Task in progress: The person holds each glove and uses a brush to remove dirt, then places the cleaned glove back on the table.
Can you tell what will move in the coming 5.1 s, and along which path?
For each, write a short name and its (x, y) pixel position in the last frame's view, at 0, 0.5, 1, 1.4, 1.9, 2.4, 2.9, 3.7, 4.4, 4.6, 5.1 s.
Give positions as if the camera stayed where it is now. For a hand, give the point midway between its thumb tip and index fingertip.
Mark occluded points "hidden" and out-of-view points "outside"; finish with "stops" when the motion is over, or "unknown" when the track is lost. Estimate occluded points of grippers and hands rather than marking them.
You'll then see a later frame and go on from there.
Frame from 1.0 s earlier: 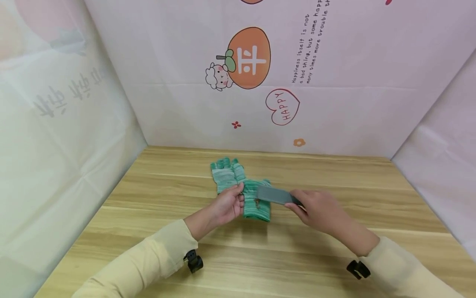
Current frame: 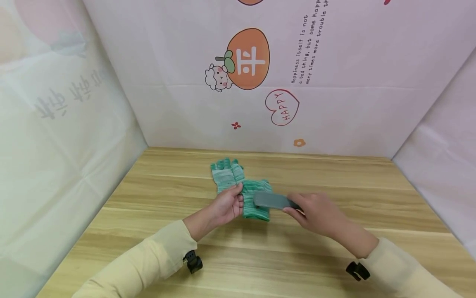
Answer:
gray cleaning brush: (279, 201) (280, 197) (277, 204) (284, 204) (279, 196) (279, 202) (286, 199) (278, 207) (281, 200) (279, 202) (290, 198)
right hand: (291, 209) (293, 205) (289, 211) (295, 209) (292, 204) (291, 208) (298, 205) (290, 213) (294, 207) (292, 207) (302, 204)

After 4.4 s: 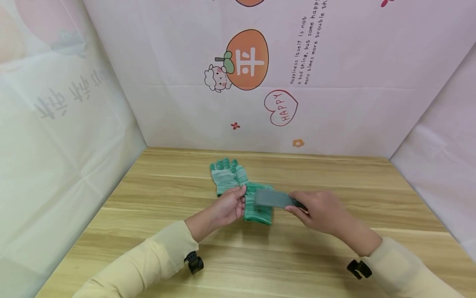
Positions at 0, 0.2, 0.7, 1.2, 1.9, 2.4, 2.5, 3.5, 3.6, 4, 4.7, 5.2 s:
gray cleaning brush: (280, 199) (278, 201) (289, 197) (284, 197) (284, 200) (289, 199) (290, 198) (282, 197) (283, 197) (286, 197) (285, 199) (289, 201)
left hand: (248, 190) (248, 191) (248, 192) (251, 194) (256, 198) (254, 199) (253, 199) (258, 200) (257, 200) (258, 201) (256, 201) (254, 199)
right hand: (293, 206) (291, 206) (301, 204) (297, 203) (297, 206) (302, 205) (303, 204) (295, 203) (296, 202) (299, 203) stops

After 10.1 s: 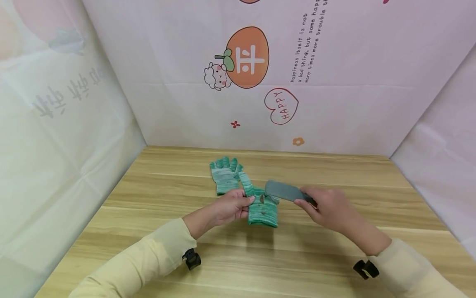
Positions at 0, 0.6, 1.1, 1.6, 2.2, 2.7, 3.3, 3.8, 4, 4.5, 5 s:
gray cleaning brush: (290, 193) (283, 203) (287, 197) (283, 205) (283, 201) (290, 202) (282, 204) (286, 203) (286, 200) (283, 201) (285, 205)
right hand: (302, 201) (296, 209) (301, 204) (297, 209) (297, 206) (303, 206) (296, 208) (298, 206) (298, 204) (295, 207) (298, 209)

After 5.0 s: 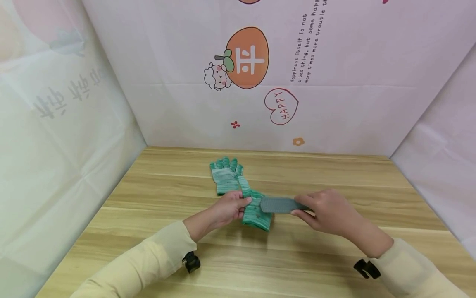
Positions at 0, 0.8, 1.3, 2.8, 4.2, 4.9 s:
gray cleaning brush: (286, 205) (276, 212) (280, 198) (278, 204) (279, 201) (281, 214)
right hand: (299, 209) (286, 215) (291, 207) (291, 210) (293, 208) (293, 216)

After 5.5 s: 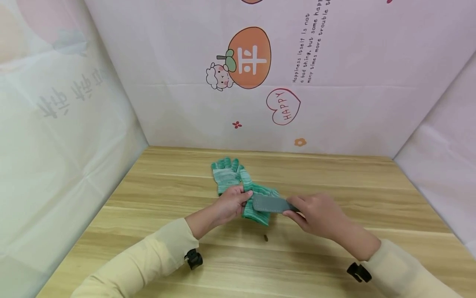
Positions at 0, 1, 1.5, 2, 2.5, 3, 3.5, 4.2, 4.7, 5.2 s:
gray cleaning brush: (278, 205) (280, 207) (285, 203) (280, 209) (285, 201) (280, 212) (284, 204) (288, 198) (279, 204) (286, 203)
right hand: (292, 210) (293, 212) (299, 210) (294, 213) (300, 208) (294, 216) (298, 209) (301, 203) (293, 208) (300, 208)

